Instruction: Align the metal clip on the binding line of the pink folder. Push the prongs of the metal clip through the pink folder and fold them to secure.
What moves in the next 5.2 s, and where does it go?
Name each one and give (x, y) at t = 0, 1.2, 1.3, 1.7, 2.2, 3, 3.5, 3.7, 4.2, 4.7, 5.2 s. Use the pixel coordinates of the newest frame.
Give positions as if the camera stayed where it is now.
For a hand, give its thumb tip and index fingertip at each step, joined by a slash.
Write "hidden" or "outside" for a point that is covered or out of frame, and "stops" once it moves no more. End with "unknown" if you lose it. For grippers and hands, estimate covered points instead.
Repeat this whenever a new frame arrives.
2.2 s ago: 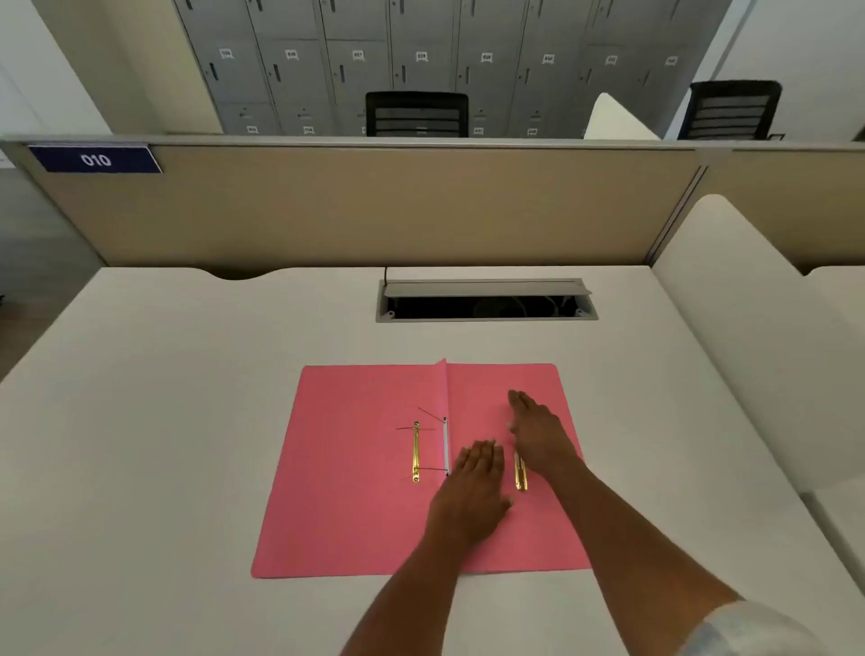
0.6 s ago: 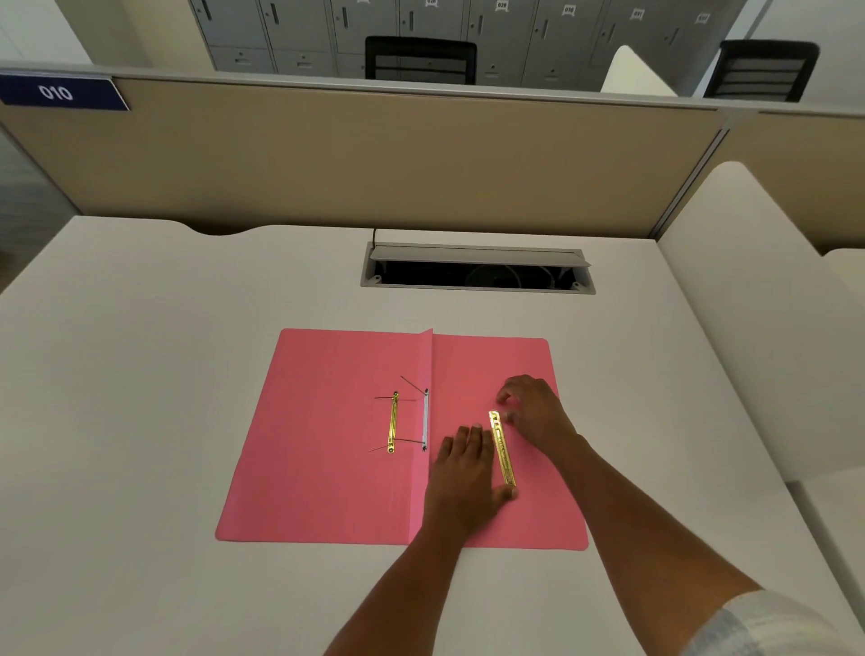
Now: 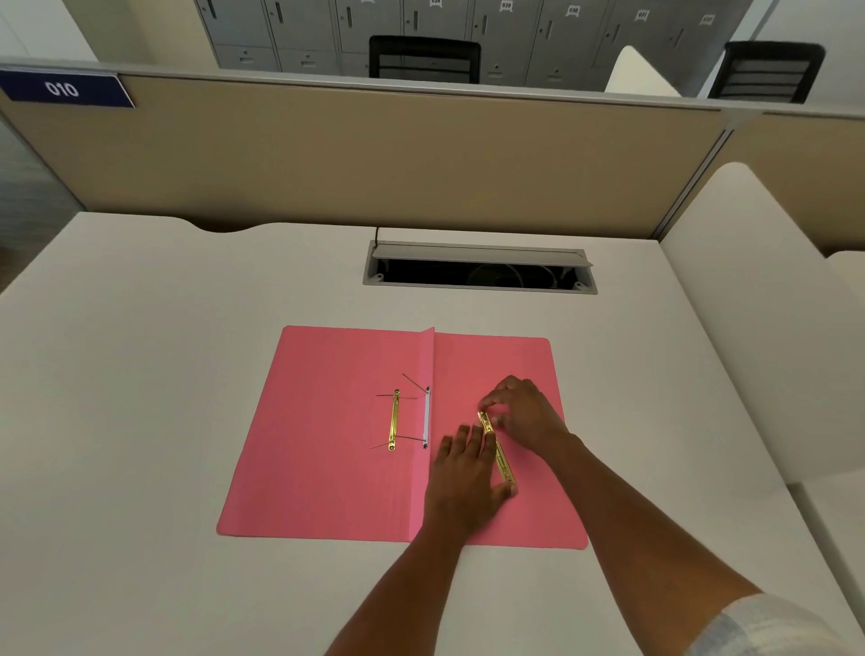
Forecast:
gold metal clip bar: (497, 450) (504, 443) (500, 445) (454, 400) (371, 403) (381, 415) (380, 413) (386, 413) (394, 412) stops
left hand: (515, 480)/(487, 426) (511, 469)/(488, 421) (500, 452)/(485, 416) (448, 391)/(452, 386) (373, 397)/(377, 396) (381, 409)/(385, 408) (381, 406)/(384, 406) (388, 407)/(390, 407) (395, 407)/(399, 407) (398, 404)/(401, 403) (400, 402)/(404, 402)
right hand: (494, 421)/(480, 408) (480, 415)/(482, 398) (476, 408)/(482, 389) (447, 361)/(456, 344) (423, 433)/(420, 418) (413, 442)/(406, 440) (413, 439)/(407, 438) (412, 440)/(406, 439) (427, 417)/(422, 406) (415, 387)/(407, 383) (416, 390)/(408, 384)

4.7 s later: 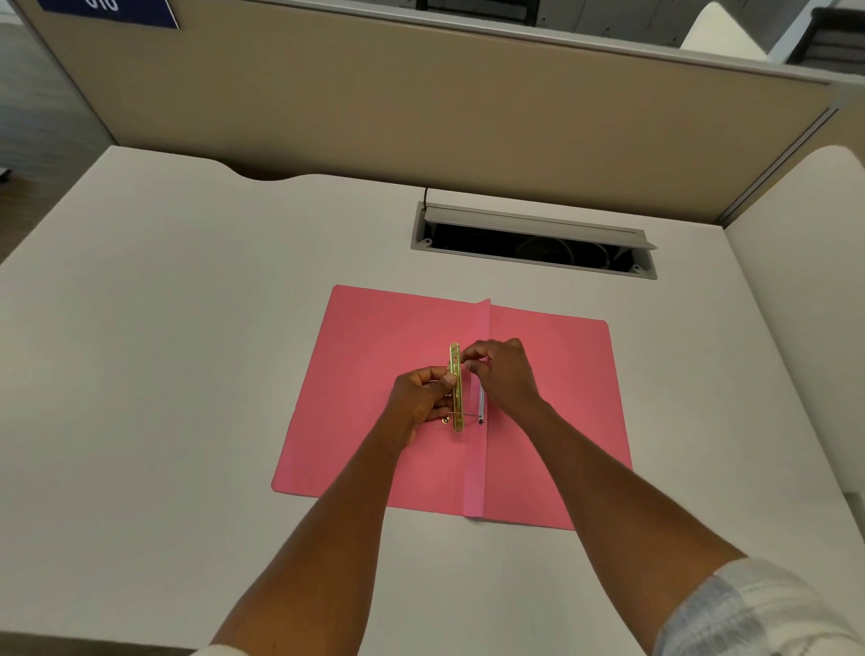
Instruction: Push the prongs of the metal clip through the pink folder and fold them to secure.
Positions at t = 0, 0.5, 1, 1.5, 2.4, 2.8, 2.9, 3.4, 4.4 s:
gold metal clip bar: (456, 387) (458, 386) (459, 387) (459, 388) (482, 393) (489, 397) stops
left hand: (453, 379)/(456, 378) (456, 377)/(458, 377) (456, 377)/(458, 377) (457, 379)/(458, 379) (477, 390)/(477, 392) (484, 397)/(481, 399) (487, 398)/(482, 400) stops
right hand: (468, 362)/(460, 358) (468, 365)/(461, 359) (472, 367)/(464, 362) (471, 367)/(465, 361) (490, 393)/(494, 396) (495, 408)/(502, 406) (496, 409)/(504, 409) (498, 363)/(494, 355) (490, 360)/(490, 357)

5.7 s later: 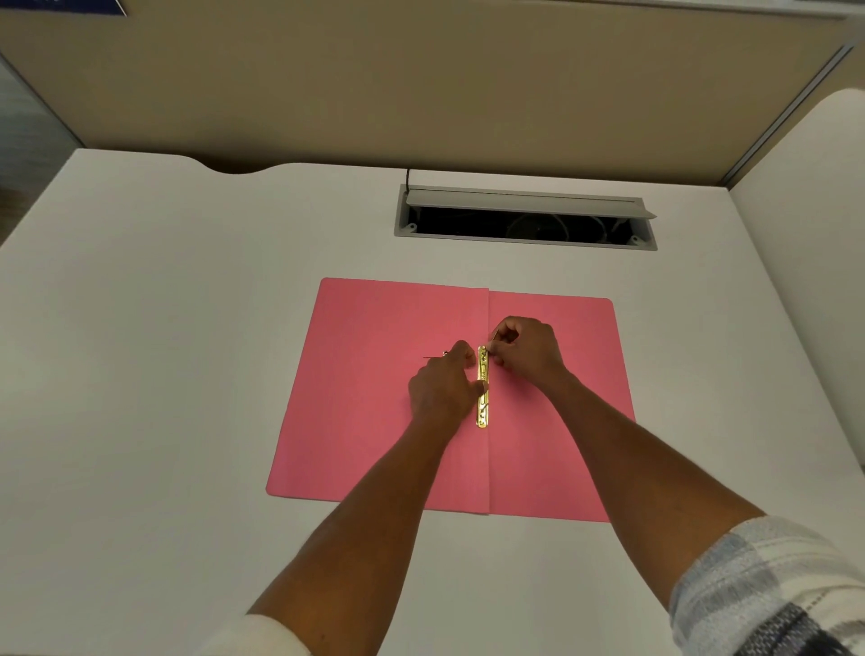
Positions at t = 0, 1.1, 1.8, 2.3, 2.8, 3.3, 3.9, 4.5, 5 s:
left hand: (486, 383)/(473, 364) (481, 381)/(487, 363) (479, 379)/(483, 358) (482, 382)/(482, 360) (483, 397)/(481, 361) (482, 398)/(479, 361) (485, 402)/(482, 360) stops
right hand: (491, 349)/(494, 346) (490, 342)/(490, 338) (480, 388)/(493, 405) (498, 432)/(487, 425) (496, 430)/(479, 424) (486, 422)/(478, 423) (503, 433)/(483, 428) (495, 443)/(484, 433) (490, 450)/(483, 435)

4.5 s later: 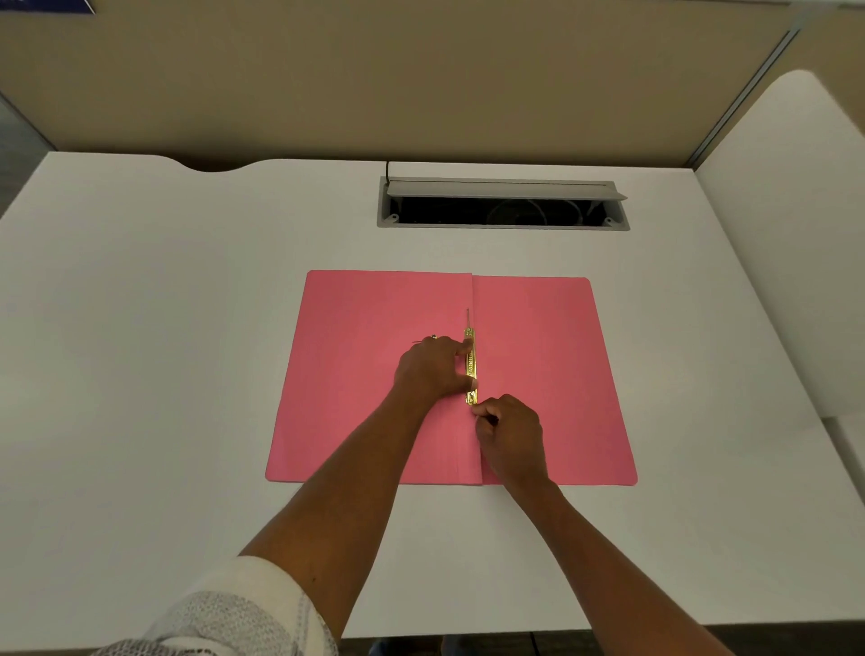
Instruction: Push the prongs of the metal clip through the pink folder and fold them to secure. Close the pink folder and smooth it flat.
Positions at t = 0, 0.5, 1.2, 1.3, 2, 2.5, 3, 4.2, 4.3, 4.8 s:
pink folder: (450, 373) (450, 373) (450, 373) (450, 373) (450, 373) (450, 373) (458, 376) (500, 383) (511, 382) (547, 372)
left hand: (478, 385)/(466, 346) (477, 383)/(466, 342) (476, 381)/(469, 337) (476, 381)/(470, 337) (400, 365)/(391, 333) (351, 361)/(300, 348) (295, 330)/(283, 360) (419, 254)/(481, 292) (452, 260)/(511, 297) (543, 348)/(489, 317)
right hand: (485, 418)/(473, 409) (480, 425)/(473, 411) (508, 380)/(536, 342) (510, 380)/(537, 342) (511, 381)/(537, 343) (510, 380)/(537, 343) (510, 381)/(536, 344) (572, 395)/(600, 359) (583, 398)/(609, 362) (631, 396)/(654, 363)

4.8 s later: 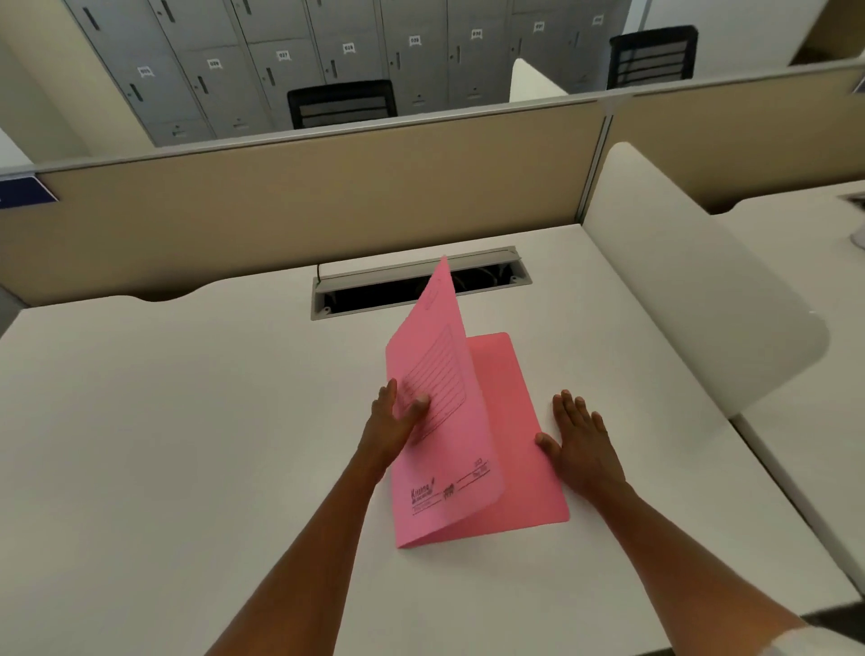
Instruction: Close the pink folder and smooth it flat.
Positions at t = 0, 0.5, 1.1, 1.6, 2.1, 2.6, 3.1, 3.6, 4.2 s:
pink folder: (457, 422) (474, 434) (471, 433) (461, 429) (399, 415) (290, 402) (234, 363) (240, 349) (255, 341)
left hand: (437, 401)/(401, 382) (437, 456)/(401, 404) (414, 434)/(398, 432) (397, 431)/(394, 422) (330, 425)/(329, 417) (220, 414)/(218, 404) (170, 372)/(173, 360) (181, 350)/(182, 340) (199, 348)/(192, 350)
right hand: (547, 430)/(563, 396) (560, 430)/(569, 398) (519, 432)/(544, 397) (511, 428)/(537, 397) (452, 410)/(466, 378) (340, 392)/(344, 359) (278, 356)/(282, 331) (283, 347)/(286, 323) (304, 340)/(310, 330)

